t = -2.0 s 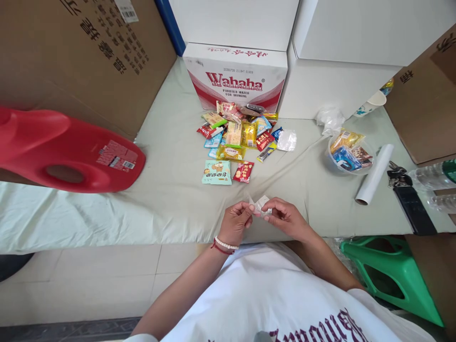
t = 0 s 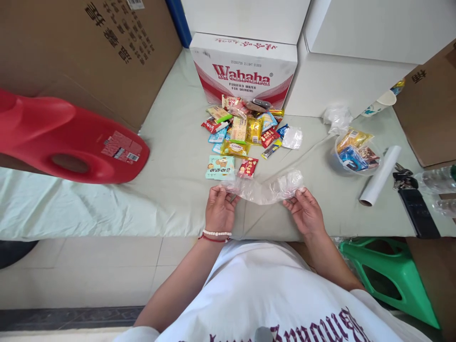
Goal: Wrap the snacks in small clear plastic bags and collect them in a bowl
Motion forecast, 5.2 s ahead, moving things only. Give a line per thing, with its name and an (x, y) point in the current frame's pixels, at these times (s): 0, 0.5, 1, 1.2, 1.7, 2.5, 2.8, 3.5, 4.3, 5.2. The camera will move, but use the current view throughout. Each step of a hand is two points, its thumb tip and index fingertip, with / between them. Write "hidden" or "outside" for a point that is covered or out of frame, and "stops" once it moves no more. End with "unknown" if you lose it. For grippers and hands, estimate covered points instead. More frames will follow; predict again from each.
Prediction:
clear plastic bag: (264, 191) (261, 198) (283, 213) (286, 215) (280, 210) (271, 202) (274, 202) (272, 207) (273, 199) (273, 186)
left hand: (227, 187)/(222, 192) (224, 185)/(221, 189) (260, 189)/(252, 192) (264, 189)/(256, 193) (273, 194)/(266, 196) (247, 177)/(247, 188) (246, 178)/(247, 190) (260, 194)/(253, 194) (251, 185)/(248, 191) (256, 184)/(251, 191)
right hand: (297, 191)/(299, 195) (306, 220)/(305, 221) (290, 181)/(283, 185) (287, 186)/(282, 191) (281, 190)/(280, 194) (300, 179)/(300, 183) (312, 194)/(308, 191) (289, 189)/(286, 191) (308, 177)/(305, 182) (297, 175)/(303, 178)

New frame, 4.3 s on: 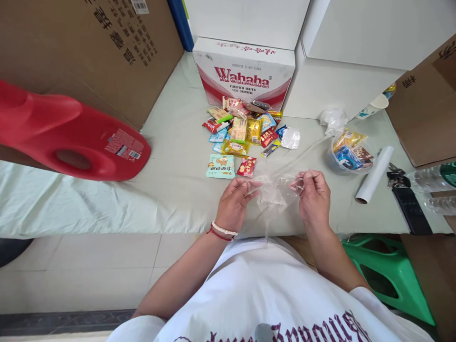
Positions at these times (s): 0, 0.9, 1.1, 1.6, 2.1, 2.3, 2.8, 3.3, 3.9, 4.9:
clear plastic bag: (272, 194) (272, 184) (275, 184) (273, 186) (270, 191) (269, 193) (286, 193) (277, 199) stops
clear plastic bag: (291, 139) (291, 139) (291, 139) (291, 139) (291, 139) (291, 139) (291, 139) (297, 137) (310, 137) (310, 137)
red snack packet with white lettering: (269, 138) (269, 138) (269, 138) (269, 138) (269, 138) (269, 138) (269, 138) (269, 138) (269, 138) (277, 125)
left hand: (251, 180)/(247, 186) (255, 181)/(250, 188) (257, 180)/(252, 186) (234, 198)/(224, 203) (240, 186)/(233, 193) (235, 191)/(226, 196) (255, 200)/(259, 189) (249, 206)/(253, 190) (250, 206)/(253, 190) (259, 216)/(258, 192)
right hand: (305, 173)/(302, 178) (294, 172)/(300, 176) (300, 172)/(305, 177) (303, 170)/(308, 173) (283, 191)/(287, 176) (292, 195)/(294, 180) (304, 206)/(303, 187) (293, 150)/(290, 147) (284, 140)/(290, 136) (277, 140)/(280, 134)

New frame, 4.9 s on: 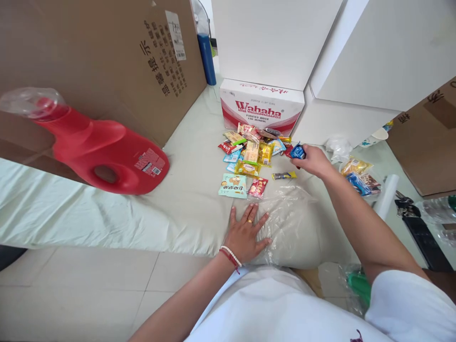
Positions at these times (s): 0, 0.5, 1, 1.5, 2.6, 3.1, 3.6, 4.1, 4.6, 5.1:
clear plastic bag: (291, 223) (291, 223) (291, 223) (291, 223) (282, 210) (280, 208) (289, 204) (287, 212) (279, 216) (274, 216)
dark blue snack packet: (298, 152) (316, 217) (284, 216) (286, 216) (283, 216) (283, 216) (286, 215) (286, 217) (269, 216) (269, 214)
red snack packet with white lettering: (289, 151) (306, 219) (276, 216) (275, 216) hidden hidden hidden hidden hidden hidden
left hand: (270, 238)/(269, 214) (266, 228)/(264, 206) (263, 227)/(260, 202) (253, 218)/(252, 201) (257, 218)/(259, 219) (266, 245)/(281, 237) (274, 218)/(284, 211) (273, 218)/(281, 214) (256, 210)/(258, 193) (237, 216)/(241, 210)
right hand: (289, 164)/(291, 159) (311, 227)/(313, 223) (290, 225)/(284, 212) (296, 236)/(289, 215) (292, 205)/(292, 210) (291, 205)/(291, 210) (292, 186)/(291, 180) (282, 203)/(282, 206) (281, 225)/(277, 230) (283, 228)/(269, 223)

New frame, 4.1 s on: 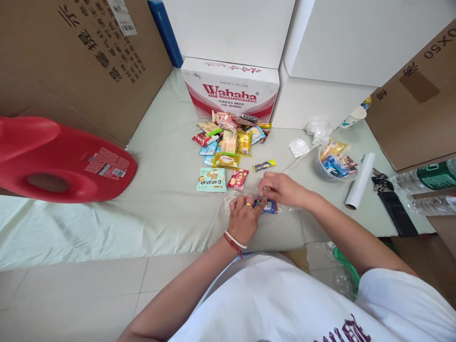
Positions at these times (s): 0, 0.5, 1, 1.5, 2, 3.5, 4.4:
clear plastic bag: (266, 201) (260, 206) (255, 207) (270, 202) (274, 204) (372, 150) (344, 149)
dark blue snack packet: (269, 206) (251, 207) (251, 205) (264, 198) (272, 204) (378, 148) (347, 150)
left hand: (255, 209)/(264, 204) (236, 203)/(236, 185) (217, 210)/(222, 204) (256, 206)/(260, 204) (265, 213)/(270, 203) (230, 215)/(230, 216) (229, 219)/(232, 220)
right hand: (262, 193)/(262, 196) (263, 215)/(260, 220) (265, 217)/(250, 215) (267, 218)/(252, 218) (289, 205)/(290, 203) (376, 150)/(384, 142) (305, 142)/(305, 141)

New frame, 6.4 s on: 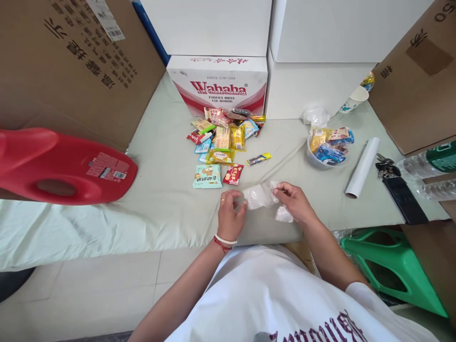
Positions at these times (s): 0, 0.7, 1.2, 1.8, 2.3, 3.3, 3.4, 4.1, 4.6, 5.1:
clear plastic bag: (259, 196) (286, 193) (261, 202) (248, 202) (247, 198) (253, 208) (253, 211) (256, 211) (252, 202) (254, 197)
folded clear plastic bag: (284, 214) (301, 217) (309, 201) (263, 225) (274, 230) (289, 211) (293, 213) hidden hidden (293, 182)
left hand: (248, 202)/(244, 196) (270, 202)/(272, 200) (233, 207)/(229, 213) (229, 204)/(230, 210) (215, 202)/(215, 208) (222, 193)/(222, 202) (214, 193)/(215, 202) (234, 186)/(232, 186) (217, 179)/(214, 183) (203, 184)/(198, 179)
right hand: (270, 191)/(272, 195) (294, 186)/(297, 191) (303, 178)/(303, 177) (249, 202)/(254, 206) (267, 202)/(271, 209) (280, 187)/(283, 193) (284, 189)/(288, 195) (276, 197)/(271, 192) (269, 190)/(270, 169) (287, 162)/(289, 165)

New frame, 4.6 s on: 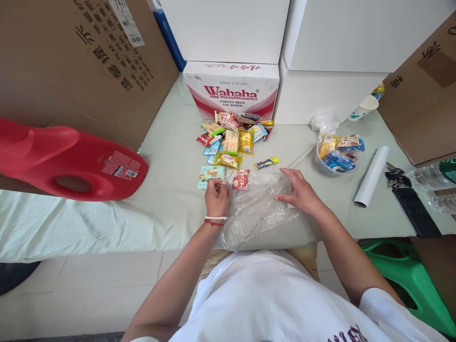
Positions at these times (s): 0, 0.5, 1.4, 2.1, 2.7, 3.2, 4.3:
clear plastic bag: (259, 206) (262, 201) (265, 204) (265, 204) (265, 204) (260, 207) (259, 195)
folded clear plastic bag: hidden (303, 189) hidden (316, 193) stops
light blue snack packet: (258, 132) (258, 132) (258, 133) (257, 200) (253, 205) (249, 207) (249, 207)
red biscuit packet: (241, 180) (241, 180) (241, 180) (241, 180) (241, 180) (241, 180) (258, 201)
left hand: (226, 182)/(223, 185) (212, 186)/(208, 180) (240, 215)/(240, 198) (241, 216)/(239, 198) (232, 222)/(234, 205) (227, 232)/(232, 216) (220, 238)/(234, 221)
right hand: (277, 195)/(278, 174) (296, 168)/(297, 171) (264, 132)/(267, 133) (278, 199)/(271, 196) (262, 211)/(251, 199) (245, 162)/(245, 162) (268, 193)/(271, 197)

